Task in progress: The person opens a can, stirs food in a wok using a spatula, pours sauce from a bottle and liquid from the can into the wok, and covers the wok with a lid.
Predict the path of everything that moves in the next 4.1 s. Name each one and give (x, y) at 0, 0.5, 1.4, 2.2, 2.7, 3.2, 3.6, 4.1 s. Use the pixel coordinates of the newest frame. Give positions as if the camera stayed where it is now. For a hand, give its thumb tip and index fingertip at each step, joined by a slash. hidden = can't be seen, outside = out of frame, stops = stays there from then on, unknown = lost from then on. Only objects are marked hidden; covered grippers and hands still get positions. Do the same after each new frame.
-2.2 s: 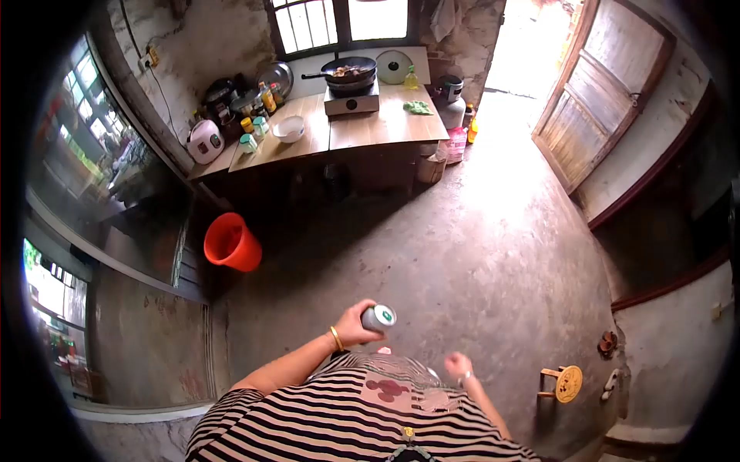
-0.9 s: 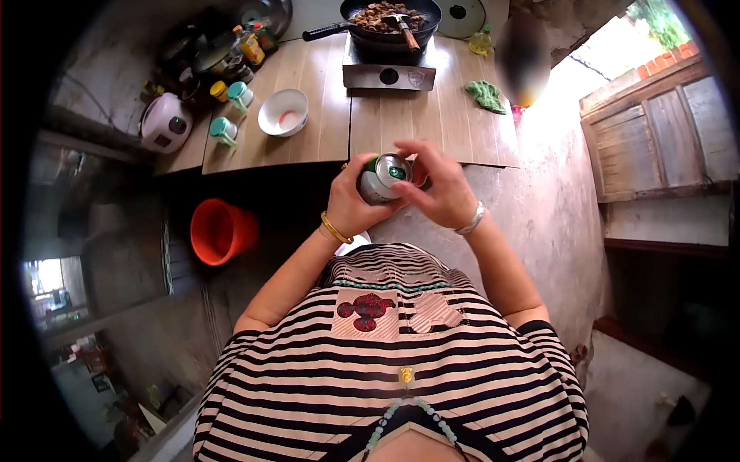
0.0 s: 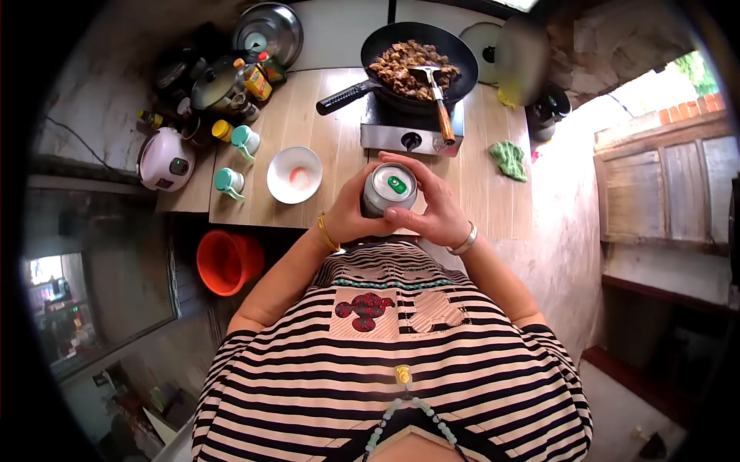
silver and green drink can: (390, 191) (455, 181) (481, 179) (472, 178) (475, 181) (486, 192) (493, 195) (495, 199)
left hand: (399, 225)/(397, 166) (462, 213)/(459, 165) (482, 210)/(486, 167) (481, 210)/(482, 160) (484, 212)/(484, 159) (490, 224)/(497, 178) (497, 226)/(506, 186) (501, 228)/(510, 187)
right hand: (387, 216)/(391, 158) (486, 179)/(476, 165) (505, 180)/(500, 158) (494, 178)/(486, 158) (495, 183)/(488, 156) (504, 199)/(486, 165) (508, 199)/(496, 167) (509, 203)/(496, 169)

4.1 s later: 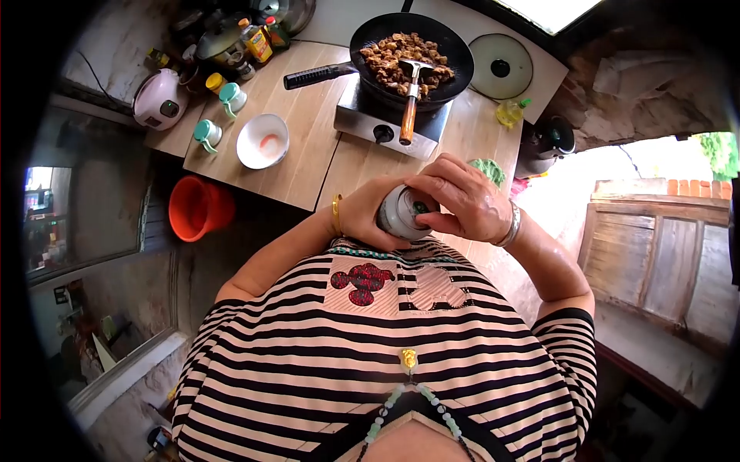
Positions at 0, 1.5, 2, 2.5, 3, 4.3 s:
silver and green drink can: (406, 213) (319, 181) (326, 181) (334, 197) (338, 153) (295, 139)
metal spatula with wooden handle: (413, 96) (413, 96) (413, 96) (413, 96) (413, 96) (430, 95)
left hand: (407, 247)/(433, 205) (317, 232)/(353, 167) (328, 223)/(354, 171) (335, 223)/(360, 169) (343, 190)/(348, 136) (303, 162)/(303, 127)
right hand: (420, 221)/(410, 179) (320, 186)/(329, 144) (323, 190)/(324, 148) (342, 153)/(342, 159) (377, 117)/(365, 126) (439, 125)/(445, 112)

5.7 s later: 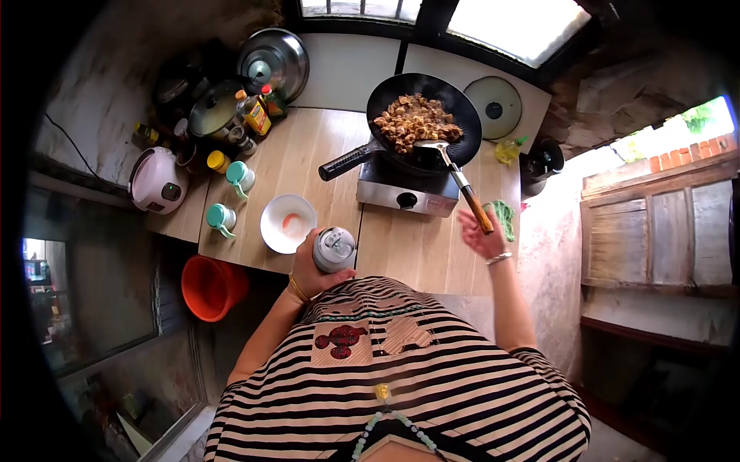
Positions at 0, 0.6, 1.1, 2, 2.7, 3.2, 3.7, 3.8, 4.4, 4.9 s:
silver and green drink can: (334, 249) (350, 256) (348, 250) (358, 250) (369, 242) (346, 218) (328, 203) (326, 203) stops
metal spatula with wooden handle: (460, 181) (459, 148) (471, 142) (490, 136) (462, 106) (429, 84) (460, 128) (466, 137) (435, 115) (464, 133)
left hand: (355, 273)/(337, 235) (371, 278)/(354, 240) (368, 272)/(349, 236) (379, 272)/(361, 237) (389, 263)/(367, 231) (369, 238)/(330, 196) (345, 220)/(321, 177) (343, 221)/(322, 177) stops
right hand: (489, 207)/(463, 210) (478, 146)/(472, 146) (495, 139)/(497, 136) (524, 134)/(521, 127) (517, 106)/(498, 100) (460, 73)/(454, 69) (512, 131)/(495, 124) (515, 149)/(501, 139) (467, 133)/(461, 123) (505, 156)/(496, 146)

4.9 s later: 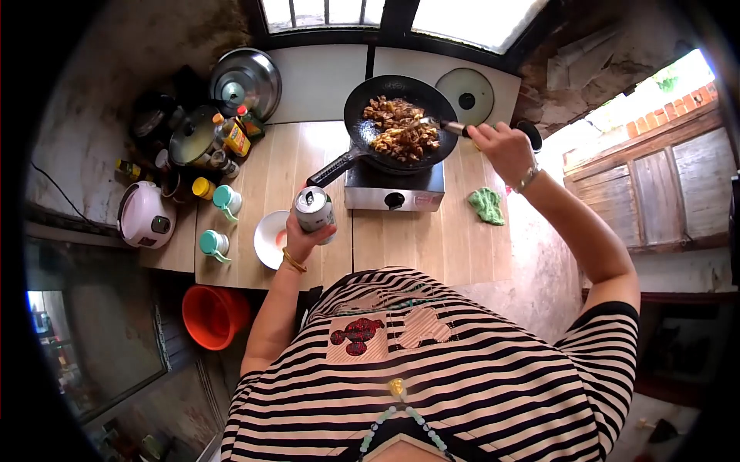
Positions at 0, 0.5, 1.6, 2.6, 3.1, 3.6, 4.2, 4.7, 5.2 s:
silver and green drink can: (314, 213) (318, 211) (376, 238) (381, 242) stops
metal spatula with wooden handle: (443, 126) (423, 148) (462, 101) (410, 82) (438, 124) (450, 166) (413, 134) (425, 167) (429, 163)
left hand: (333, 228)/(312, 189) (339, 229)/(310, 187) (385, 252)/(373, 229) (328, 192)/(316, 174) (329, 175)/(324, 168) (329, 176)/(325, 167) (328, 176)/(324, 167) (327, 175)/(322, 168) (251, 203)/(247, 188)
right hand: (485, 143)/(476, 134) (450, 172)/(443, 165) (490, 89)/(483, 87) (450, 54)/(441, 54) (481, 145)/(466, 138) (484, 196)/(473, 182) (440, 174)/(434, 160) (455, 212)/(451, 195) (455, 210)/(461, 185)

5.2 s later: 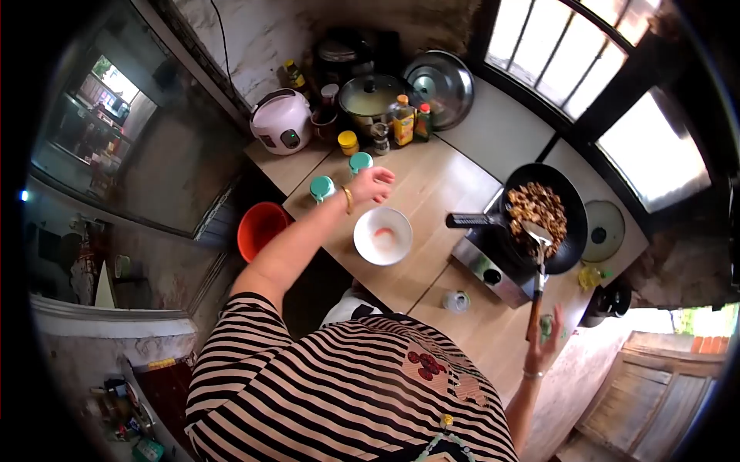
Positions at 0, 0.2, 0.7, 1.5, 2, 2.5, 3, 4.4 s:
sauce bottle with yellow and green label: (297, 80) (297, 80) (298, 80) (287, 70) (305, 11) (508, 78) (544, 174) (526, 246)
yellow bottle cap: (289, 65) (289, 65) (290, 65) (272, 50) (306, 47) (393, 49) (620, 141) (628, 300)
left hand: (389, 191)/(394, 177) (324, 117)/(323, 111) (298, 72)/(287, 76) (288, 58)/(269, 64) outside outside/(520, 9) (501, 241)/(509, 199) (458, 278)/(499, 247)
right hand: (537, 325)/(556, 308) (561, 313)/(573, 303) (525, 208)/(535, 195) (505, 185)/(508, 173) (435, 112)/(429, 87) (473, 151)/(489, 123) (585, 229)/(578, 218) (618, 287)/(625, 287)

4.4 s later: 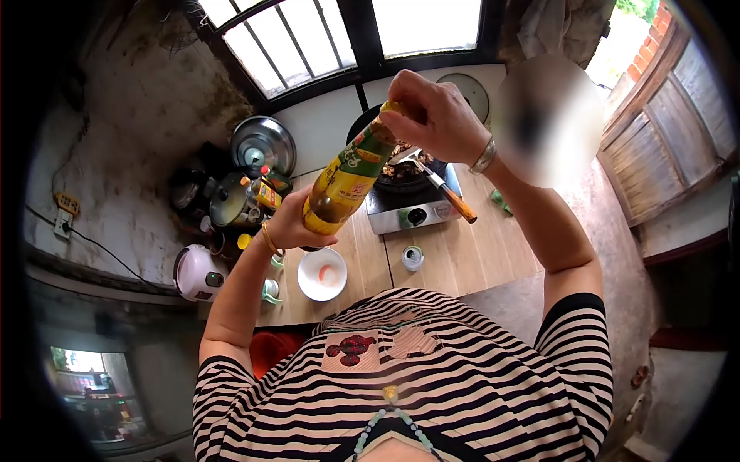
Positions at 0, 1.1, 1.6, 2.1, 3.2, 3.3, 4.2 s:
sauce bottle with yellow and green label: (349, 176) (348, 128) (360, 118) (362, 120) (355, 112) (355, 114) (349, 138)
yellow bottle cap: (393, 111) (533, 246) (525, 240) (523, 243) (525, 235) (524, 234) (518, 229)
left hand: (334, 241)/(337, 196) (325, 139)/(327, 120) (336, 126)/(340, 108) (338, 127)/(341, 109) (329, 123)/(329, 105) (328, 127)/(327, 108) (330, 163)/(336, 157)
right hand: (383, 116)/(401, 108) (542, 240)/(530, 245) (534, 234)/(524, 241) (534, 239)/(523, 243) (533, 230)/(522, 234) (533, 229)/(522, 233) (528, 223)/(512, 227)

